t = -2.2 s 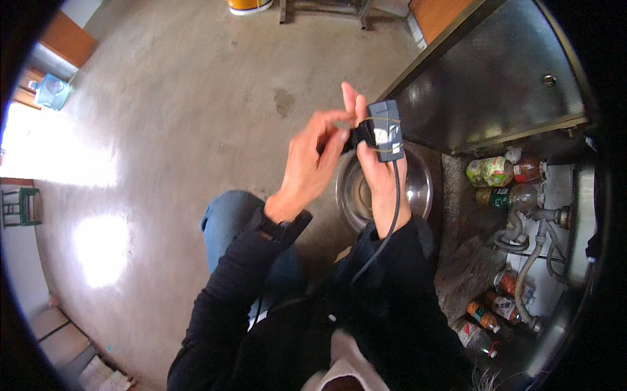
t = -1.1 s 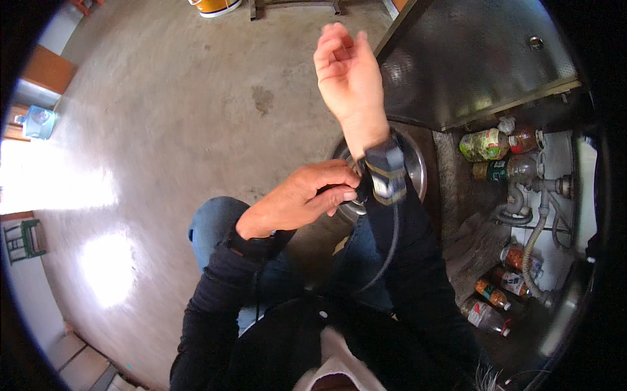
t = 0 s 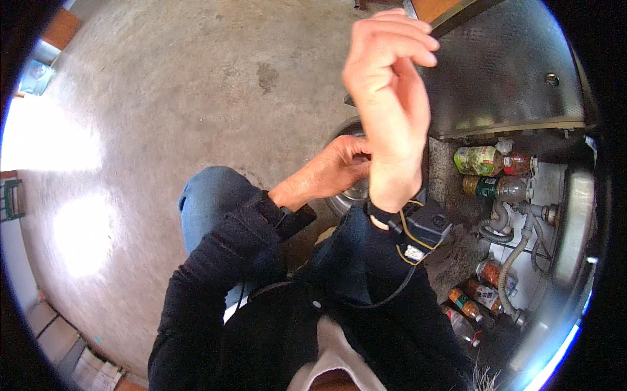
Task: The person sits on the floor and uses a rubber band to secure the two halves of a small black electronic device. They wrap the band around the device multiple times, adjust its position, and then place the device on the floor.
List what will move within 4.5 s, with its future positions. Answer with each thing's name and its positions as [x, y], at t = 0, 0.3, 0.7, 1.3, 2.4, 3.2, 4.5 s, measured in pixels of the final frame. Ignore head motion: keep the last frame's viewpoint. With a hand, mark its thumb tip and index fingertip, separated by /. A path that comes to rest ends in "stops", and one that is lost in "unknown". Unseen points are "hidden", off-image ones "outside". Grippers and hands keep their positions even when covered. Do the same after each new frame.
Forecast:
stainless steel basin: [361, 174] [361, 174] [361, 174] [361, 174] [361, 174] [332, 162] [346, 166]
left hand: [387, 176]/[394, 167] [372, 191]/[390, 178] [373, 204]/[391, 189] [402, 203]/[389, 123] [358, 162]/[369, 162] [295, 134]/[296, 124] [448, 213]/[441, 212]
right hand: [406, 28]/[418, 22] [320, 40]/[300, 29] [339, 34]/[337, 18] [405, 63]/[403, 55] [533, 362]/[521, 374] [455, 237]/[471, 236] [474, 280]/[481, 272]

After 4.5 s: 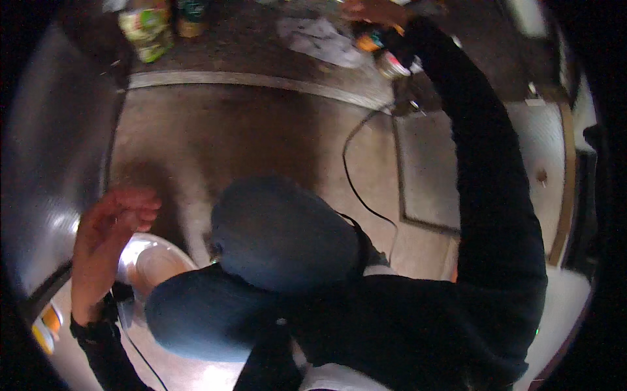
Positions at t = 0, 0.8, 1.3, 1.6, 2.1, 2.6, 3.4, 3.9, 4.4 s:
left hand: [140, 207]/[152, 192] [433, 314]/[437, 301] [83, 59]/outside [42, 65]/[69, 58] [149, 29]/[156, 37] [405, 138]/[392, 114] [454, 207]/[454, 198] [451, 186]/[455, 174] [244, 99]/[251, 101]
right hand: [345, 16]/[336, 1] outside [347, 9]/[330, 9] [292, 22]/[280, 18] [289, 65]/[253, 75] outside/[315, 4] [319, 23]/[314, 20] [319, 55]/[307, 34] [306, 68]/[311, 39]

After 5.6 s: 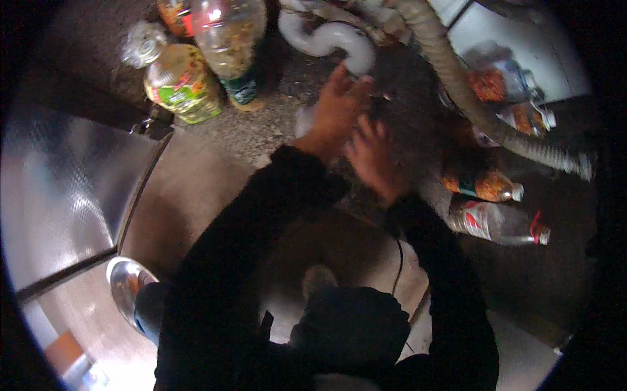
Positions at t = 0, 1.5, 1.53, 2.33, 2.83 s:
gray cleaning cloth: [345, 132] [330, 95] [329, 95] [299, 23] [295, 20]
large clear bottle with dark green label: [233, 47] [226, 61] [218, 74] [127, 231] [127, 240]
left hand: [369, 101]/[374, 83] [251, 82]/[194, 60] [246, 97]/[190, 75] [135, 240]/[114, 240] [137, 245]/[119, 246]
right hand: [346, 143]/[349, 120] [317, 103]/[316, 79] [317, 104]/[316, 79] [302, 31]/[306, 16] [300, 30]/[298, 20]

